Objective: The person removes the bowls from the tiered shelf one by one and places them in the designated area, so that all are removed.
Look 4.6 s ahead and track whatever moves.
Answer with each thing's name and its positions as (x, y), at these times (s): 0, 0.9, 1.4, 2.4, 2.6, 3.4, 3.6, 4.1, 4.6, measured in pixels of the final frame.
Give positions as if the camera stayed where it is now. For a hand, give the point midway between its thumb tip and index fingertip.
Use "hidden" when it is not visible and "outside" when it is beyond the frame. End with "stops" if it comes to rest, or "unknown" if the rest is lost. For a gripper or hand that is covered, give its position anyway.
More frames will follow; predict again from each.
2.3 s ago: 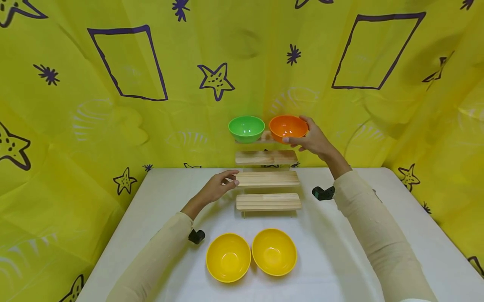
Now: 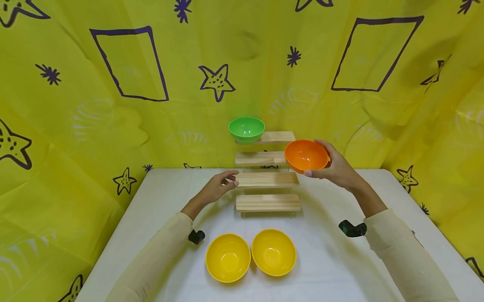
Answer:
orange plastic bowl: (306, 157) (311, 172) (310, 182) (311, 197) (312, 198) (315, 210) (316, 213) (315, 217) (317, 224)
right hand: (315, 156) (319, 173) (318, 184) (319, 198) (319, 199) (323, 211) (324, 214) (323, 218) (325, 225)

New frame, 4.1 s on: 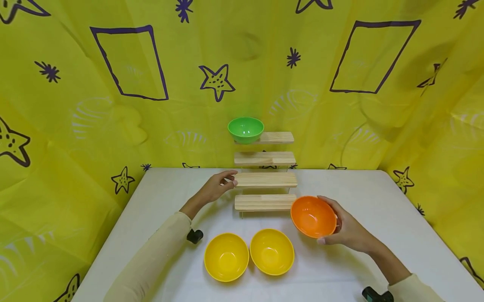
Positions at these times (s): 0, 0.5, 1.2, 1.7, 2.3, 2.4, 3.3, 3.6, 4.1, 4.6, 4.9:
orange plastic bowl: (313, 216) (316, 224) (317, 234) (317, 239) (315, 243) stops
right hand: (321, 218) (323, 225) (324, 234) (324, 239) (323, 243) (323, 243) (324, 246) (324, 246) (325, 246) (331, 243) (337, 234)

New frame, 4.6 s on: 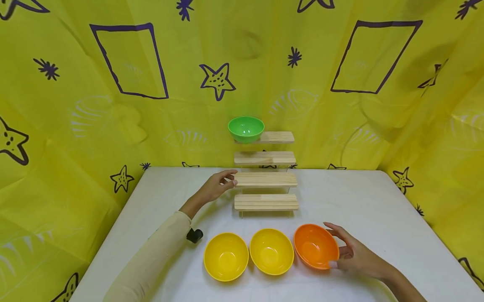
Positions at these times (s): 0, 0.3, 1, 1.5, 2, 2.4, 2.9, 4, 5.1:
right hand: (331, 243) (337, 234) (333, 199) (307, 177) (284, 156) (273, 139) (264, 129) (250, 128) (253, 127)

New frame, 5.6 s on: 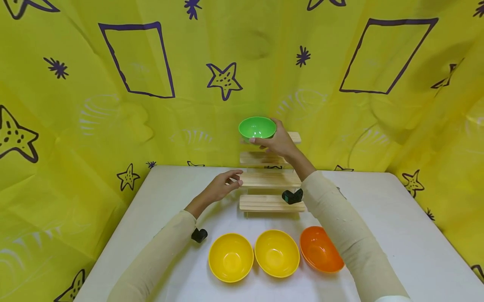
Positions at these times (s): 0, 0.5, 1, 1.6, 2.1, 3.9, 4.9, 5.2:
green plastic bowl: (257, 129) (261, 130) (266, 133) (274, 135) (280, 141) (306, 161) (315, 172) (319, 177)
right hand: (265, 128) (268, 129) (273, 131) (282, 134) (289, 141) (315, 161) (324, 173) (328, 178)

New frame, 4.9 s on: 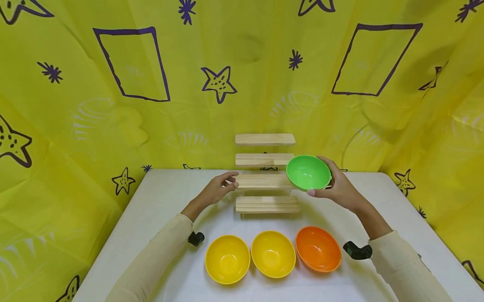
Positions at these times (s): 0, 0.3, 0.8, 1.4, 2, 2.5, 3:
green plastic bowl: (309, 173) (312, 178) (321, 186) (331, 197) (346, 210) (354, 224) hidden
right hand: (318, 173) (321, 178) (330, 186) (340, 199) (356, 211) (364, 225) unknown

